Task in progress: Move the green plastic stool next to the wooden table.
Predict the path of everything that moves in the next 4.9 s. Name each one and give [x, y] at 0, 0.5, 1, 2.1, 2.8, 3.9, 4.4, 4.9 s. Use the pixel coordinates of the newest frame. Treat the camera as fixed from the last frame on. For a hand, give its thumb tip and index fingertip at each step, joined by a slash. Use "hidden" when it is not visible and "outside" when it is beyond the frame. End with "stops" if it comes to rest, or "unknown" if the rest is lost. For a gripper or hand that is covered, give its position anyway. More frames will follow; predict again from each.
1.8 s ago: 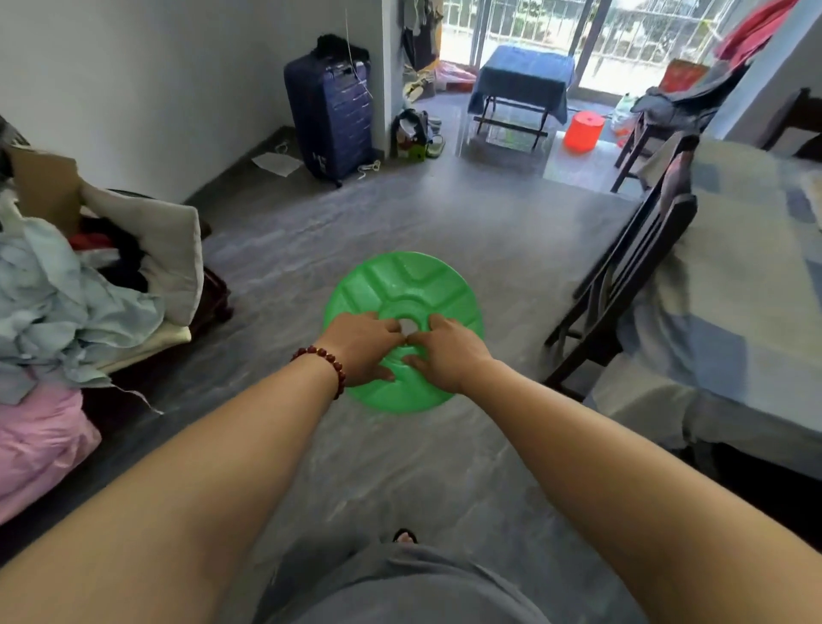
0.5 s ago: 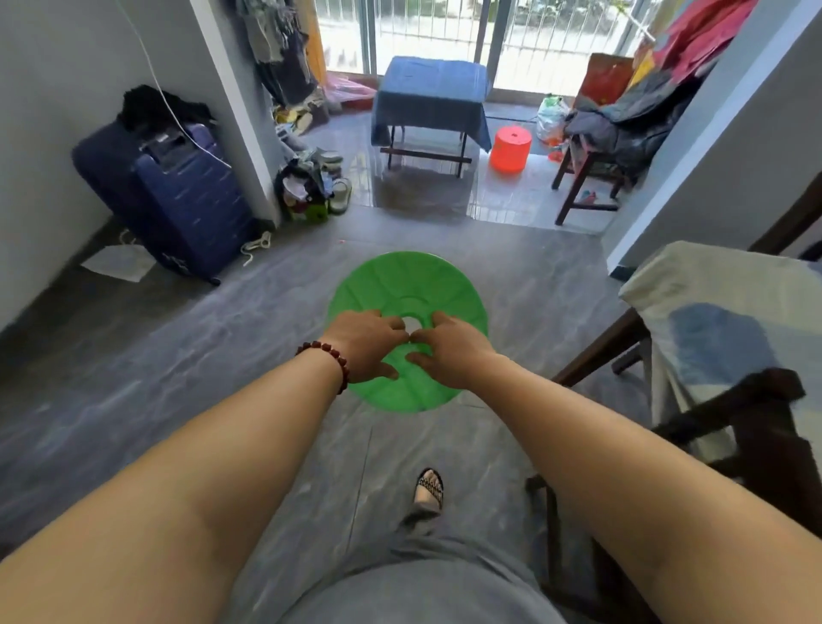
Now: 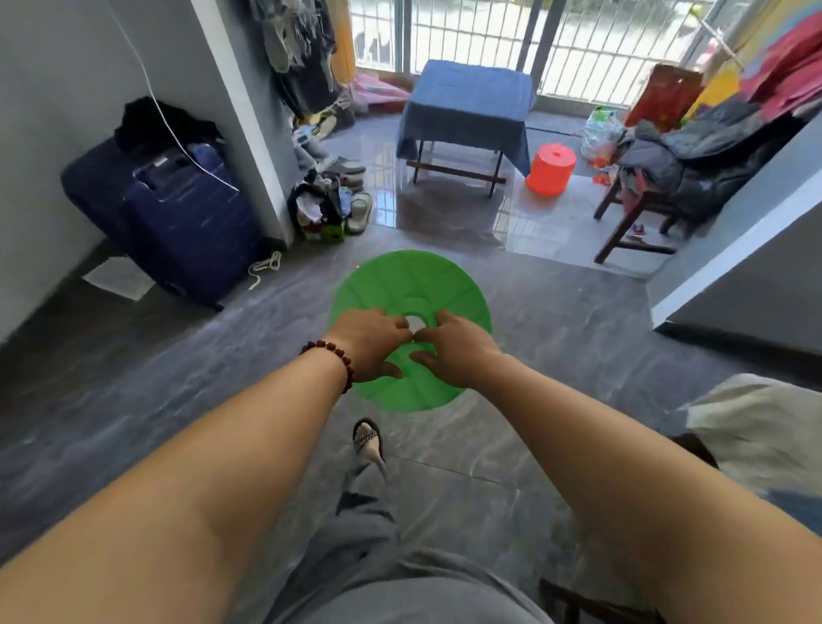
green plastic stool: [411, 328] [389, 177] [407, 104] outside outside outside [377, 24] [379, 81]
left hand: [407, 370]/[417, 333] [381, 200]/[393, 180] [402, 118]/[414, 103] [395, 1]/outside outside outside [371, 26]/[377, 23] [374, 83]/[379, 79]
right hand: [411, 353]/[412, 330] [386, 193]/[389, 186] [406, 116]/[406, 114] outside outside outside/[380, 3] [379, 26]/[378, 31] [380, 83]/[379, 85]

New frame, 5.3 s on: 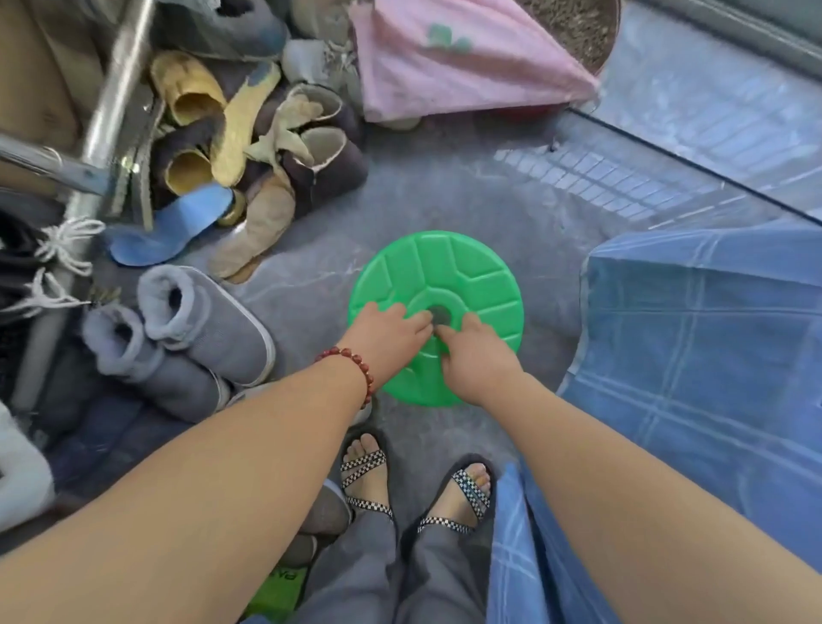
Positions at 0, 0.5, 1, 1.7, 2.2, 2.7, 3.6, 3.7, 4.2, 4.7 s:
green plastic stool: [437, 316] [432, 334] [429, 327] [423, 329] [408, 322] [407, 322] [406, 301] stops
left hand: [417, 338]/[439, 311] [410, 344]/[427, 329] [406, 341]/[425, 322] [418, 357]/[426, 304] [403, 358]/[427, 312] [446, 341]/[462, 289] unknown
right hand: [443, 352]/[436, 325] [437, 365]/[430, 341] [435, 358]/[430, 337] [461, 344]/[482, 304] [429, 352]/[464, 308] [447, 343]/[474, 304] unknown

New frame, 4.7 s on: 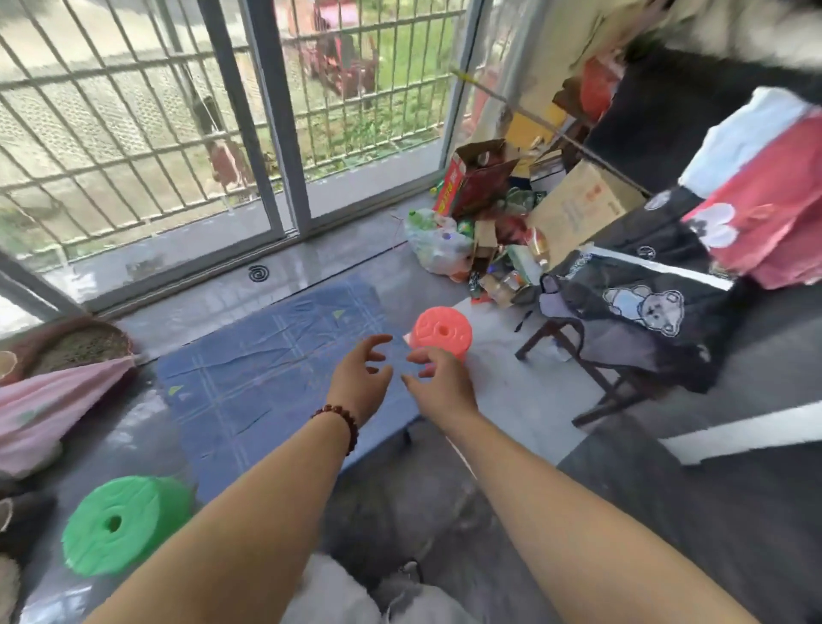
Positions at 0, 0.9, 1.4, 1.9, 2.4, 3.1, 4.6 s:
red plastic stool: [442, 335] [442, 335] [442, 335] [442, 335] [442, 335] [442, 335] [451, 321]
left hand: [389, 365]/[392, 337] [471, 241]/[477, 225] [466, 224]/[464, 209] [494, 221]/[485, 213] [474, 255]/[471, 250] [457, 331]/[452, 325] [456, 336]/[441, 322]
right hand: [404, 376]/[408, 359] [482, 250]/[482, 246] [484, 232]/[482, 230] [504, 224]/[500, 226] [478, 253]/[473, 247] [461, 316]/[456, 312] [451, 331]/[446, 326]

